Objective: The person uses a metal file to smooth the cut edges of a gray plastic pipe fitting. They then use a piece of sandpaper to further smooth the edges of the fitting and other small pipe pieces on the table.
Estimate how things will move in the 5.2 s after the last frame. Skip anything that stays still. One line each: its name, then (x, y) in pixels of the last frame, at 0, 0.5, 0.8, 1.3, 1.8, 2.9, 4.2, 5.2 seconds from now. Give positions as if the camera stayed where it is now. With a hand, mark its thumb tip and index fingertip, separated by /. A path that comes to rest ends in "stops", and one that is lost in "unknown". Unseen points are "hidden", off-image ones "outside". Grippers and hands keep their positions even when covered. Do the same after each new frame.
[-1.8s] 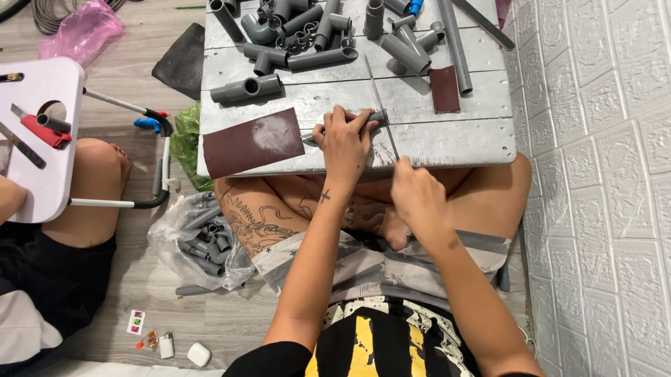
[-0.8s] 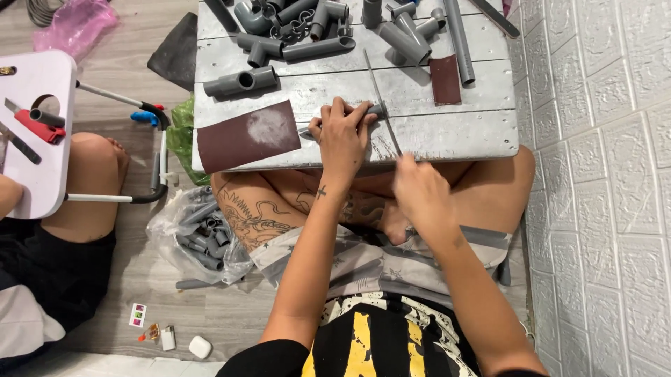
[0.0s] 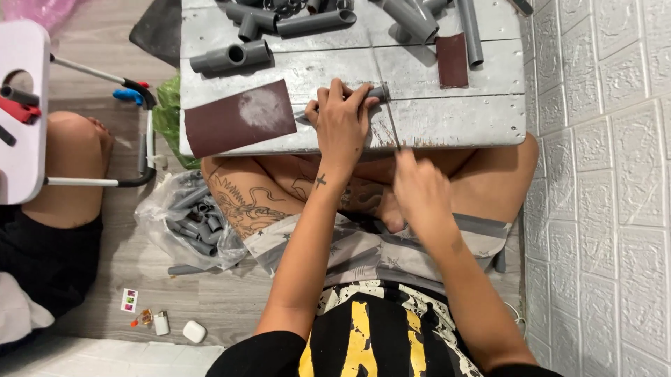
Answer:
metal saw blade with black handle: (388, 105) (398, 172) (398, 174) (400, 169) (397, 178) (389, 144) (390, 169) (385, 137)
short gray pipe with angled tip: (346, 105) (340, 129) (340, 137) stops
left hand: (378, 96)/(369, 89) (368, 133)/(363, 116) (369, 135)/(366, 120) (372, 132)/(371, 116) (374, 134)/(373, 119) (378, 132)/(369, 121) stops
right hand: (401, 163)/(406, 163) (416, 235)/(427, 245) (411, 244)/(423, 251) (415, 248)/(420, 245) (409, 241)/(414, 238) (397, 220)/(411, 190) (401, 228)/(411, 219) (400, 197)/(408, 195)

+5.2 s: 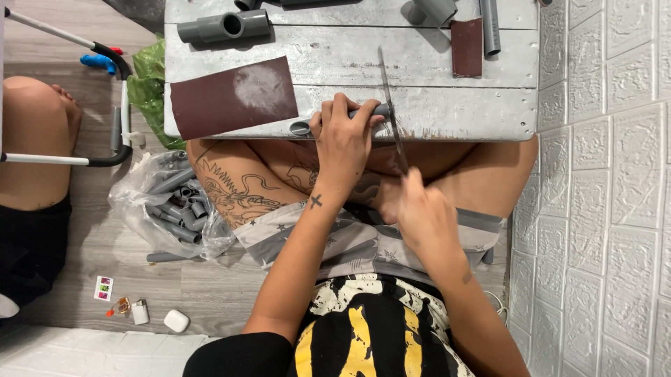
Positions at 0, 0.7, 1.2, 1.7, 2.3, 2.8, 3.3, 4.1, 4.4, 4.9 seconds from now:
metal saw blade with black handle: (393, 124) (388, 94) (390, 107) (388, 89) (389, 96) (425, 84) (425, 75) stops
short gray pipe with angled tip: (342, 119) (341, 122) (340, 122) (341, 122) (341, 122) (346, 121) (362, 139) (408, 128) (427, 80) (356, 93)
large maroon sandpaper sheet with white dust: (234, 97) (234, 97) (234, 97) (234, 97) (234, 97) (234, 97) (234, 97) (285, 107) (308, 98) (312, 107)
left hand: (386, 114)/(374, 105) (384, 118)/(375, 106) (385, 117)/(374, 106) (385, 117)/(375, 107) (383, 117)/(375, 105) (384, 118)/(381, 98) (363, 142)/(370, 122) (308, 133)/(292, 112) (326, 120)/(312, 98) (339, 118)/(314, 82)
right hand: (402, 186)/(409, 185) (390, 163)/(403, 152) (391, 178)/(403, 168) (390, 162)/(402, 152) (392, 163)/(401, 155) (447, 124)/(460, 115) (357, 178)/(366, 135) (405, 142)/(404, 111) (393, 99)/(391, 78) (342, 99)/(338, 84)

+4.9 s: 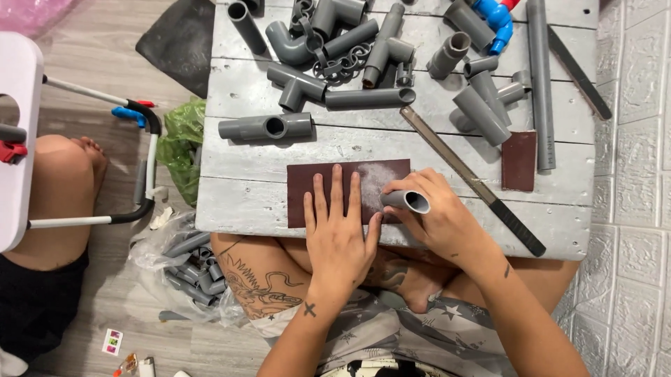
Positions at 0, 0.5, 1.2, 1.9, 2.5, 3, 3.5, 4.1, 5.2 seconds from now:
short gray pipe with angled tip: (403, 200) (401, 205) (422, 154) (373, 138) (373, 133) (370, 144) (364, 155) (399, 113) (395, 103)
small folded maroon sandpaper: (518, 161) (518, 161) (508, 161) (409, 91) (431, 61) (432, 80) (401, 141) (431, 85) (462, 67)
left hand: (379, 212)/(355, 174) (384, 218)/(356, 178) (432, 153)/(447, 131) (385, 98)/(404, 108) (380, 102)/(391, 131) (375, 119)/(368, 153) (373, 125)/(361, 155) (412, 109)/(399, 128) (407, 100)/(415, 107)
right hand: (387, 205)/(383, 187) (385, 209)/(389, 190) (505, 168)/(534, 184) (417, 110)/(396, 108) (436, 81)/(419, 70) (425, 99)/(417, 99) (424, 126)/(406, 127) (452, 98)/(442, 55) (482, 86)/(465, 63)

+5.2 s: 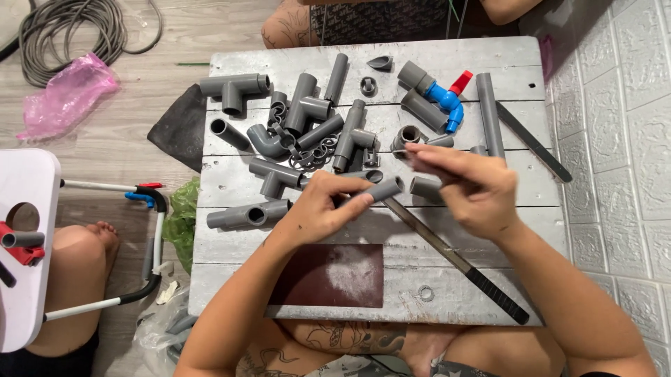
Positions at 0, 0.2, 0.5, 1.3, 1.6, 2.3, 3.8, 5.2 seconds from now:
short gray pipe with angled tip: (362, 197) (356, 204) (362, 198) (361, 194) (346, 162) (356, 186) (357, 210) (357, 211)
small folded maroon sandpaper: (421, 159) (394, 198) (418, 154) (389, 169) (426, 145) (390, 163) (408, 142) (383, 166)
left hand: (372, 196)/(382, 198) (372, 204)/(385, 194) (369, 199)/(383, 183) (372, 188)/(380, 167) (352, 166)/(358, 142) (367, 181)/(378, 161) (365, 184)/(379, 209) (362, 183)/(377, 209)
right hand: (440, 176)/(419, 163) (423, 189)/(398, 197) (443, 175)/(418, 162) (419, 188)/(391, 166) (447, 168)/(425, 139) (413, 187)/(390, 160) (414, 195)/(399, 164) (413, 187)/(388, 161)

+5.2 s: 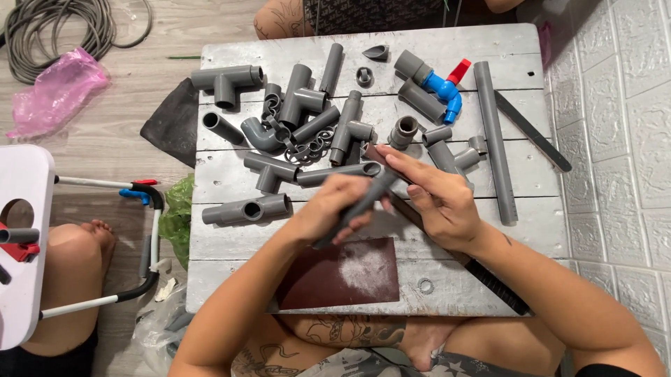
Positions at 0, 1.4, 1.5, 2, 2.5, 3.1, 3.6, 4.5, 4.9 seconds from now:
short gray pipe with angled tip: (356, 207) (362, 188) (355, 183) (355, 178) (353, 181) (361, 190) (351, 174) (356, 179) (360, 185)
small folded maroon sandpaper: (384, 161) (384, 154) (386, 154) (391, 154) (384, 152) (378, 157) (384, 149) (384, 152) (381, 145)
left hand: (362, 179)/(377, 205) (378, 186)/(385, 166) (380, 190)/(385, 168) (375, 184)/(375, 153) (376, 187)/(376, 158) (375, 186)/(378, 158) (377, 188)/(380, 162) (373, 182)/(374, 153) (374, 187)/(377, 162)
right hand: (413, 183)/(389, 156) (409, 184)/(389, 152) (408, 184)/(389, 152) (407, 174)/(397, 134) (399, 185)/(384, 152) (401, 188)/(383, 159) (405, 184)/(386, 153) (406, 174)/(386, 144) (408, 175)/(385, 150)

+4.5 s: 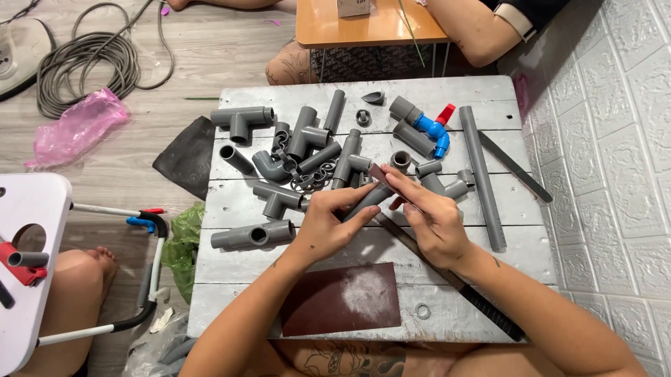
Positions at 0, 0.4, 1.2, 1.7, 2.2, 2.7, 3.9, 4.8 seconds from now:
short gray pipe with angled tip: (360, 205) (364, 211) (354, 210) (345, 231) (283, 278) (347, 307) (340, 300) (339, 297)
small folded maroon sandpaper: (386, 180) (383, 173) (378, 182) (452, 226) (444, 328) (395, 311) (388, 292) (387, 293)
left hand: (375, 208)/(376, 182) (377, 213)/(379, 189) (370, 213)/(375, 195) (350, 240)/(353, 213) (282, 280)/(288, 266) (366, 306)/(373, 292) (372, 301)/(368, 288) (372, 297)/(367, 283)
right hand: (406, 200)/(387, 173) (408, 201)/(387, 178) (408, 206)/(386, 187) (479, 252)/(459, 231) (454, 339)/(449, 312) (402, 318)/(394, 290) (393, 304)/(387, 273) (392, 302)/(384, 272)

